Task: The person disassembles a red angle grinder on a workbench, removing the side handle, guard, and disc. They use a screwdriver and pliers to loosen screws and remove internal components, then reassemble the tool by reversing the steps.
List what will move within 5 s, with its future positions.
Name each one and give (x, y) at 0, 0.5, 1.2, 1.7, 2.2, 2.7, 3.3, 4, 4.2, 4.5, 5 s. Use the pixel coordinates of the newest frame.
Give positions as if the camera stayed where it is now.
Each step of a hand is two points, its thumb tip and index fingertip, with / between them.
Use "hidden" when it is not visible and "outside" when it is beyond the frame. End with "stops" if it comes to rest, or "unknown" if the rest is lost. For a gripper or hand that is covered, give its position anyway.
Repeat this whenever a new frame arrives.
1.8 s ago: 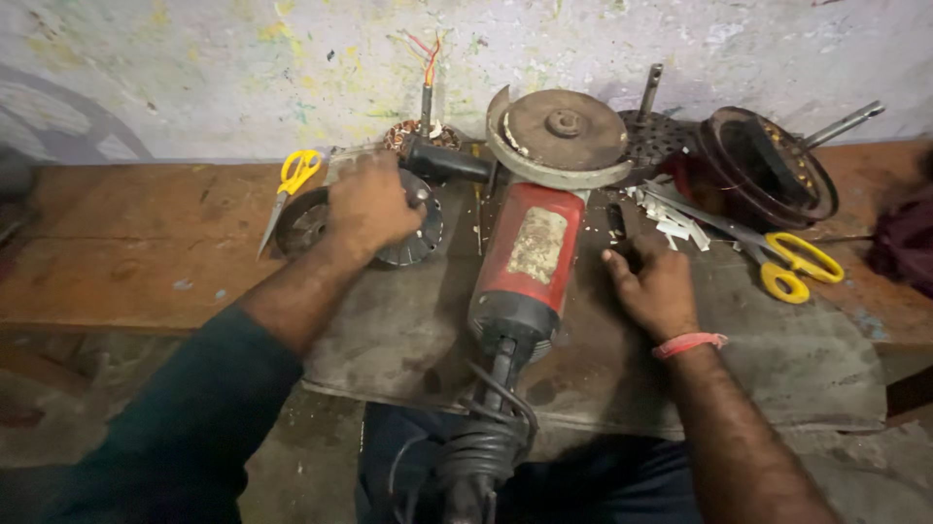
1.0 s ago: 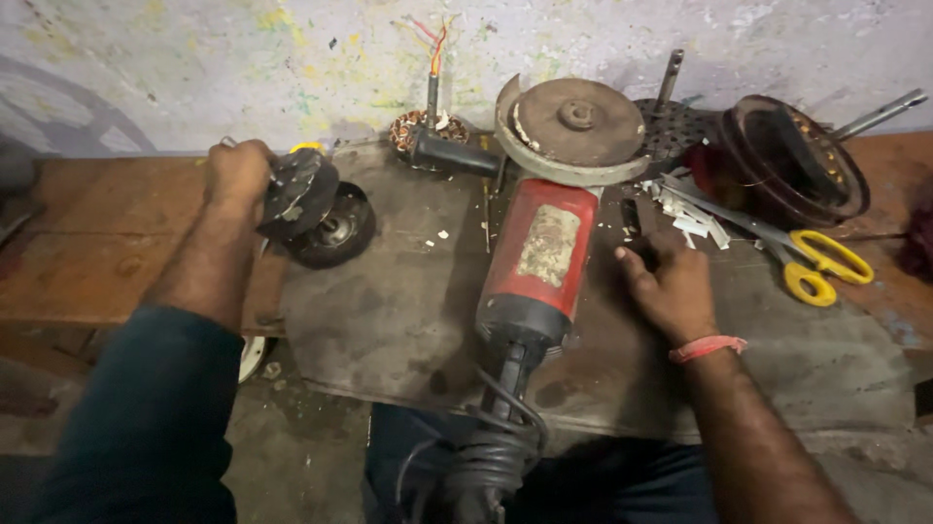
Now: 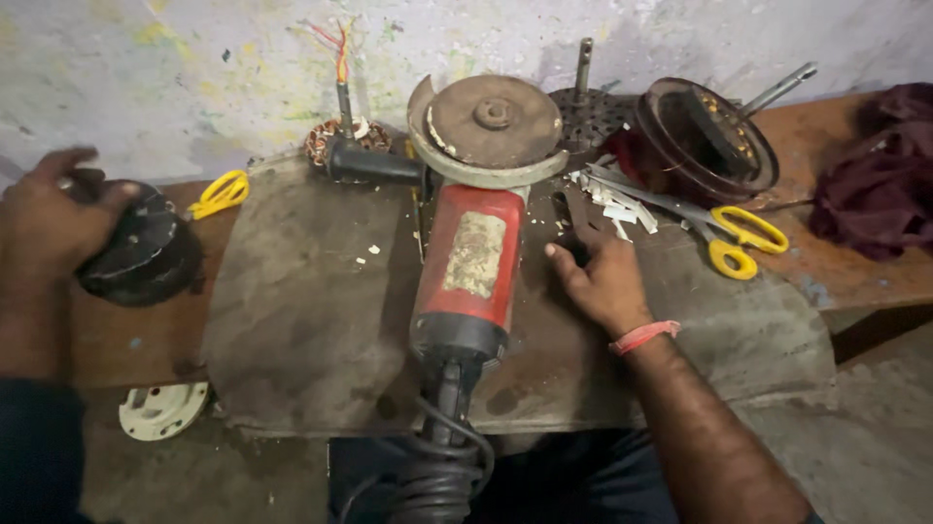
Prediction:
red angle grinder: (471, 262) (471, 262) (471, 262) (471, 262) (471, 262) (468, 271) (421, 252) (400, 228) (398, 225) (425, 232) (429, 229)
grinding disc: (494, 121) (494, 121) (494, 121) (494, 121) (494, 121) (487, 128) (533, 135) (540, 147) (528, 148) (548, 157) (546, 157)
copper-wound stator with wires: (347, 144) (347, 144) (360, 138) (248, 182) (239, 184) stops
round metal lock nut: (494, 112) (494, 112) (494, 112) (494, 112) (494, 112) (488, 121) (532, 126) (542, 139) (534, 138) hidden hidden
left hand: (117, 182)/(86, 155) (524, 311)/(446, 206) (361, 100)/(342, 97) (238, 126)/(210, 130) (431, 442)/(406, 381) outside/(450, 412) (274, 386)/(266, 330) (231, 289)/(225, 240) (330, 260)/(314, 206) (549, 150)/(548, 117) (571, 157)/(531, 100)
right hand: (555, 252)/(572, 246) (526, 208)/(531, 150) (524, 195)/(542, 148) (523, 196)/(540, 145) (517, 193)/(532, 142) (510, 197)/(522, 154) (502, 214)/(505, 167) (563, 125)/(583, 106) (562, 139)/(590, 132) (622, 109)/(596, 122) (595, 167)/(572, 171)

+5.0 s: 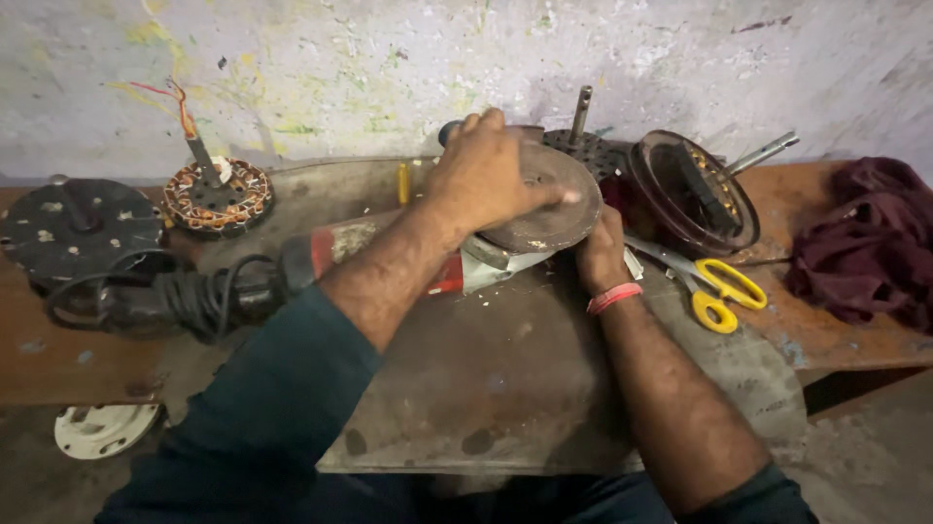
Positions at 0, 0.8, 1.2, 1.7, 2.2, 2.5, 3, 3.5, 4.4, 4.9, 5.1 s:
red angle grinder: (415, 259) (407, 259) (406, 260) (404, 260) (406, 260) (407, 262) (407, 266) (398, 262) (370, 272) stops
grinding disc: (536, 196) (538, 197) (538, 197) (538, 197) (538, 199) (538, 200) (536, 201) (533, 199) (559, 161) (664, 232) (669, 251)
round metal lock nut: hidden (535, 186) (537, 188) (538, 185) (534, 184) (537, 189) (535, 192) (512, 150) (465, 118) (483, 126) (494, 134)
left hand: (564, 203)/(528, 143) (522, 163)/(525, 148) (523, 157)/(532, 138) (530, 171)/(544, 157) (552, 206)/(548, 166) (554, 217)/(566, 152) (548, 218)/(574, 160) (524, 147)/(524, 139) (452, 113)/(447, 97) (474, 125)/(468, 110) (488, 133)/(478, 123)
right hand: (584, 211)/(561, 212) (578, 218)/(561, 202) (581, 221)/(565, 203) (579, 219)/(569, 203) (578, 221)/(562, 208) (577, 222)/(562, 205) (577, 223)/(559, 212) (580, 218)/(566, 207) (617, 172)/(608, 145) (677, 272)/(713, 219) (669, 291)/(710, 265)

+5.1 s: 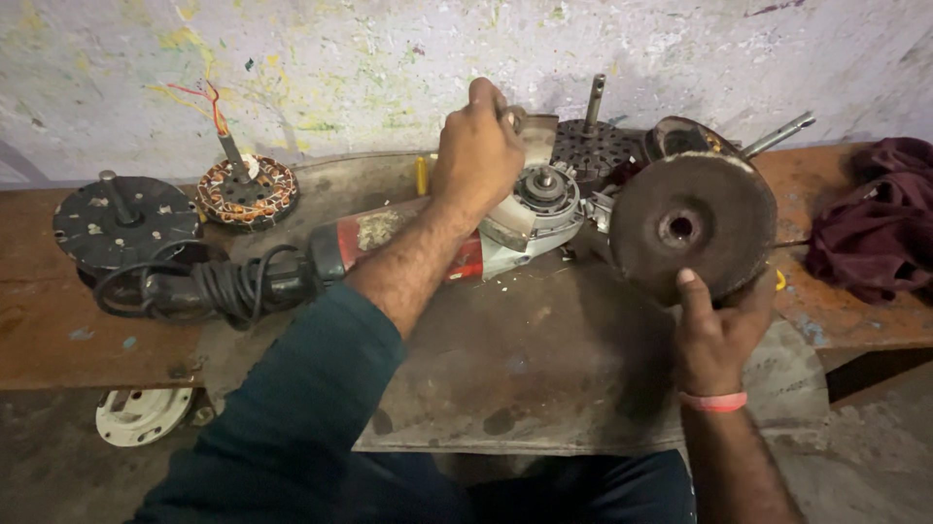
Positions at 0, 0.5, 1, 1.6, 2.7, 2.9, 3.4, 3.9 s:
grinding disc: (690, 229) (713, 213) (712, 241) (835, 251) (829, 270) stops
round metal lock nut: (513, 119) (517, 128) (517, 131) hidden hidden hidden (693, 268) (693, 268)
left hand: (507, 118)/(498, 108) (511, 127)/(504, 113) (514, 127)/(506, 115) (530, 132)/(530, 114) (526, 127)/(529, 103) (510, 125)/(519, 107) (555, 196)/(550, 168) (551, 203)/(548, 175)
right hand: (689, 270)/(731, 243) (787, 244)/(780, 232) (774, 268)/(760, 255) (810, 270)/(811, 251) (590, 162)/(616, 124) (663, 254)/(687, 221) (602, 244)/(617, 233) (577, 250)/(587, 230)

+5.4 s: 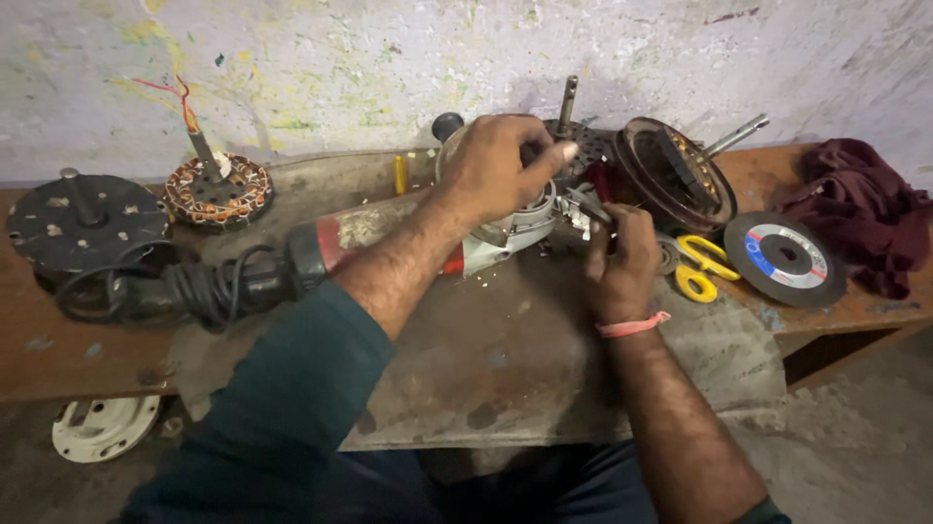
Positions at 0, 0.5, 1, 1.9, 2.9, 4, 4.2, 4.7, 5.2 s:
black motor core with shaft: (89, 223) (89, 223) (89, 223) (89, 223) (89, 223) (0, 188) outside (5, 191) (5, 191)
black round motor housing: (99, 271) (99, 271) (99, 271) (99, 271) (99, 271) (62, 230) (28, 243) stops
round metal inner flange: (532, 154) (585, 206) (633, 253) stops
left hand: (578, 155)/(547, 163) (545, 112)/(535, 130) (491, 112)/(443, 61) (513, 238)/(455, 139) (362, 190)/(327, 137) (65, 278)/(62, 207) (36, 286)/(23, 237) (308, 150)/(285, 127) (419, 190)/(396, 183)
right hand: (600, 221)/(605, 205) (631, 237)/(650, 204) (536, 264)/(562, 208) (529, 276)/(561, 207) (528, 280)/(556, 223) (531, 275)/(558, 218) (531, 278)/(557, 221) (533, 276)/(561, 222) (539, 274)/(564, 221)

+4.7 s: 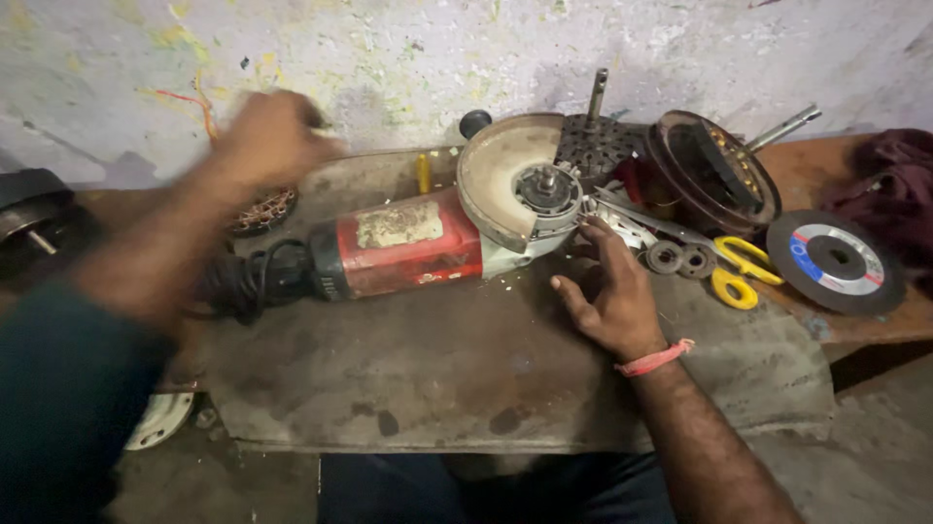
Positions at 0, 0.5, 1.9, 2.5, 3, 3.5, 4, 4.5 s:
red angle grinder: (407, 243) (407, 243) (407, 243) (407, 243) (432, 249) stops
yellow-handled screwdriver: (424, 173) hidden (515, 92) (681, 184) (647, 250) (637, 249) (636, 250) (656, 215)
left hand: (333, 154)/(310, 132) (441, 192)/(418, 185) (512, 111)/(529, 67) (600, 133)/(568, 50) (569, 153)/(519, 117) stops
right hand: (556, 281)/(584, 226) (561, 279)/(588, 226) (570, 267)/(596, 226) (688, 234)/(699, 235) (674, 280)/(680, 259) (667, 280)/(668, 257) (670, 280)/(664, 266) (695, 233)/(695, 227)

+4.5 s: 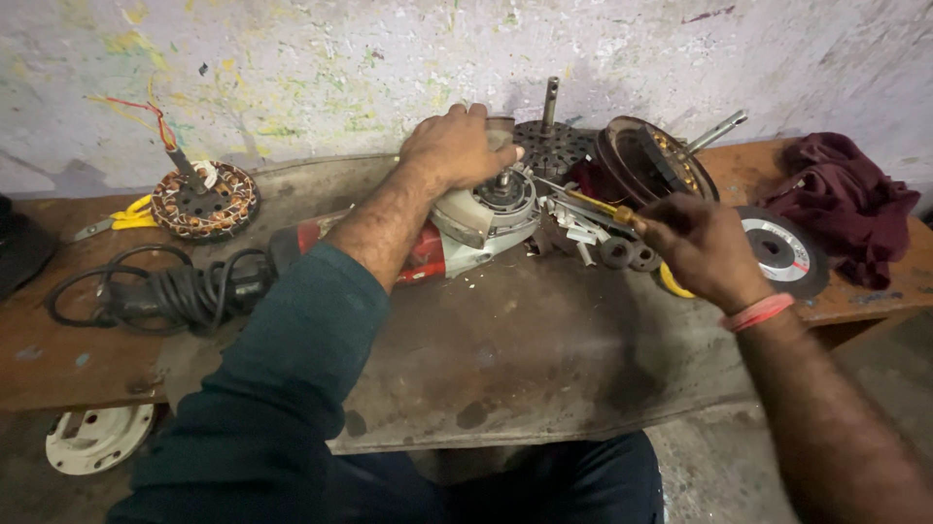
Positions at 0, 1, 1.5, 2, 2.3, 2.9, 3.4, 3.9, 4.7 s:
yellow-handled screwdriver: (609, 211) (615, 223) (610, 214) (596, 236) (581, 248) (580, 249) (583, 253) stops
left hand: (520, 152)/(477, 115) (518, 153)/(483, 114) (507, 149)/(478, 119) (511, 153)/(476, 121) (430, 80)/(427, 70) (258, 249)/(257, 243) (260, 251)/(275, 248) (279, 240)/(302, 226) (441, 133)/(410, 108)
right hand: (644, 226)/(645, 221) (646, 214)/(634, 232) (628, 232)/(648, 234) (609, 262)/(617, 253) (599, 272)/(607, 255) (600, 271)/(614, 261) (602, 273)/(619, 263) (601, 274)/(619, 261) (581, 236)/(568, 218)

